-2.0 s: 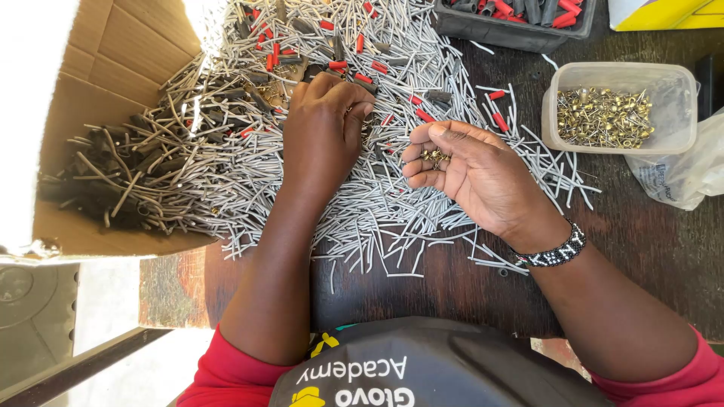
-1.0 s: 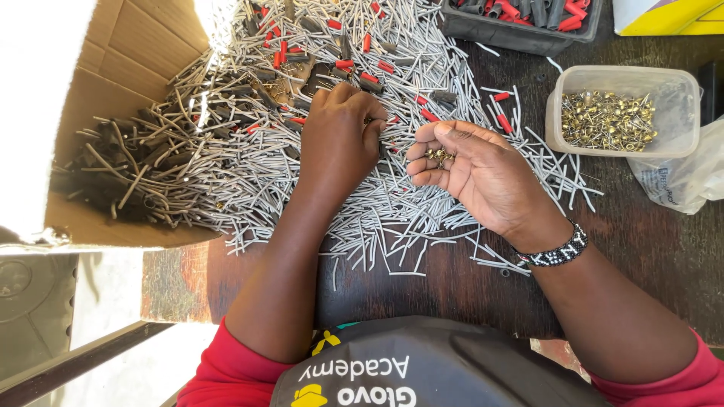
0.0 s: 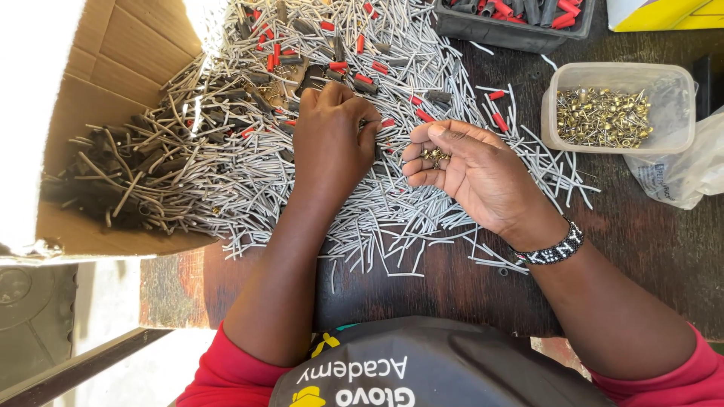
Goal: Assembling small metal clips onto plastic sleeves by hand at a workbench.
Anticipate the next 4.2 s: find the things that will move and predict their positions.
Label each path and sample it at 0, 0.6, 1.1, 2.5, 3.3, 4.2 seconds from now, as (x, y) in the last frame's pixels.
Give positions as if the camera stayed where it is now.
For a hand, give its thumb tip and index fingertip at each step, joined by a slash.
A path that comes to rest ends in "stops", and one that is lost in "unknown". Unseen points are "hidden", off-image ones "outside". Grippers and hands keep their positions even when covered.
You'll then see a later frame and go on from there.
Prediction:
handful of small brass clips: (436, 157) (437, 154) (438, 152) hidden (454, 156) (452, 156)
left hand: (372, 122)/(376, 118) (416, 127)/(416, 124) (378, 137)/(389, 137) (373, 126)/(369, 125) (363, 135)/(392, 130) (401, 134)/(407, 135)
right hand: (434, 131)/(412, 139) (444, 120)/(413, 134) (440, 127)/(421, 135) (406, 167)/(399, 166) (424, 146)/(411, 137) (420, 148)/(406, 134)

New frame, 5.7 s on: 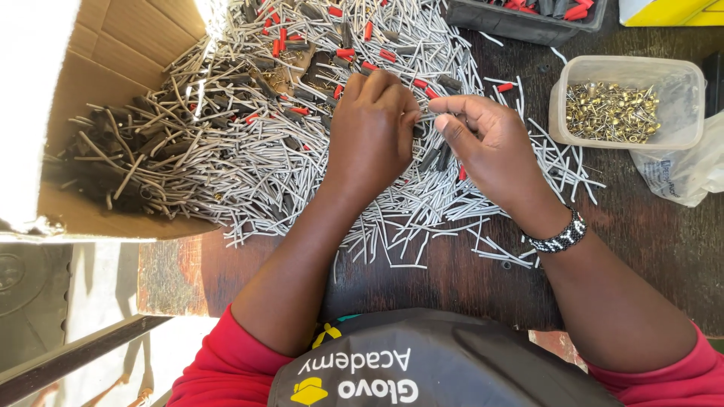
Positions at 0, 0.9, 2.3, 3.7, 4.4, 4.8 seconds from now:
handful of small brass clips: hidden (459, 152) (468, 138) hidden hidden hidden
left hand: (407, 113)/(410, 113) (413, 153)/(403, 136) (406, 154)/(399, 156) (403, 132)/(400, 130) (423, 128)/(417, 130) (431, 126)/(425, 126)
right hand: (440, 120)/(428, 109) (421, 149)/(415, 144) (430, 127)/(434, 134) (431, 149)/(431, 147) (433, 148)/(440, 149) (437, 138)/(436, 138)

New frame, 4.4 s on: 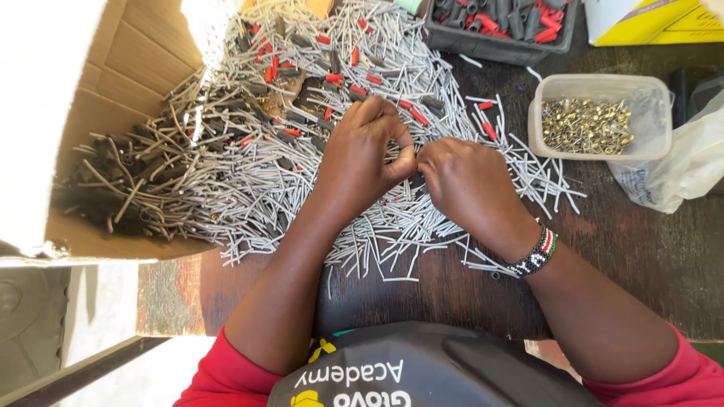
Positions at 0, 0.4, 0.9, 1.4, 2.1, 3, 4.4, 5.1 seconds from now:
left hand: (409, 149)/(403, 150) (415, 147)/(409, 147) (436, 145)/(428, 148) (463, 154)/(456, 145) (399, 141)/(394, 128) (393, 130)/(399, 129) (406, 132)/(411, 127) (425, 139)/(414, 120)
right hand: (420, 166)/(427, 167) (422, 157)/(421, 157) (441, 138)/(430, 139) (446, 130)/(441, 133) (441, 135)/(437, 135) (437, 146)/(427, 145) (644, 74)/(635, 53) (554, 76)/(553, 80)

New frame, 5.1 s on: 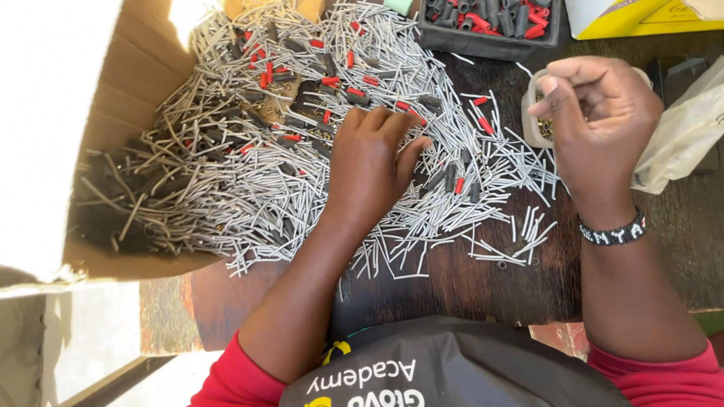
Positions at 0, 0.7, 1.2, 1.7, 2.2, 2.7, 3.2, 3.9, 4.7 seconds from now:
left hand: (429, 138)/(416, 120) (253, 96)/(252, 91) (293, 110)/(294, 120) (329, 132)/(326, 129) (333, 147)/(326, 153) (333, 150)/(327, 150) (325, 142)/(332, 139) (343, 102)/(359, 96) (328, 136)/(334, 133)
right hand: (551, 70)/(550, 74) (309, 144)/(286, 113) (330, 176)/(317, 165) (369, 171)/(371, 167) (346, 137)/(348, 137) (375, 121)/(358, 122) (370, 126)/(361, 132) (380, 110)/(363, 106) (345, 130)/(341, 127)

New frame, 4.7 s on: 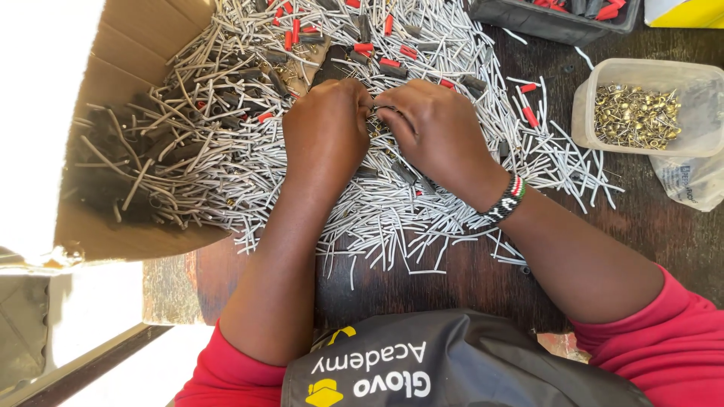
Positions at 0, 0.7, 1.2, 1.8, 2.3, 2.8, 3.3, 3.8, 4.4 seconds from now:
left hand: (357, 112)/(365, 110) (379, 86)/(384, 85) (377, 96)/(376, 95) (370, 130)/(363, 137) (361, 125)/(361, 132) (366, 97)/(367, 99) (395, 101)/(393, 108) (369, 108)/(373, 108) (358, 123)/(361, 123)
right hand: (379, 108)/(375, 105) (421, 81)/(414, 81) (418, 85)/(413, 80) (390, 104)/(386, 107) (401, 82)/(401, 94) (407, 87)/(405, 93) (411, 101)/(389, 88) (409, 87)/(397, 91) (376, 127)/(378, 121)

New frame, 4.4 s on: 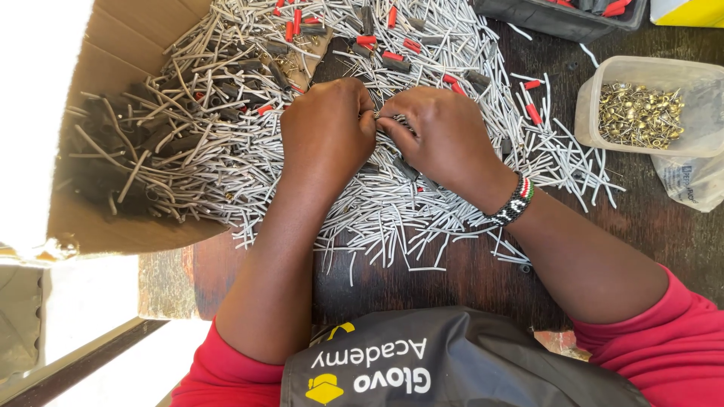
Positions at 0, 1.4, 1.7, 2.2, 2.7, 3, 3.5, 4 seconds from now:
left hand: (361, 117)/(365, 117) (376, 96)/(379, 100) (410, 90)/(413, 94) (390, 132)/(388, 126) (387, 131)/(384, 134) (393, 137)/(382, 142) (389, 134)/(380, 134) (375, 123)/(372, 121)
right hand: (380, 121)/(382, 114) (421, 88)/(419, 92) (426, 91)/(412, 87) (403, 107)/(402, 111) (404, 122)/(401, 120) (404, 112)/(402, 107) (420, 119)/(398, 115) (391, 140)/(395, 129)

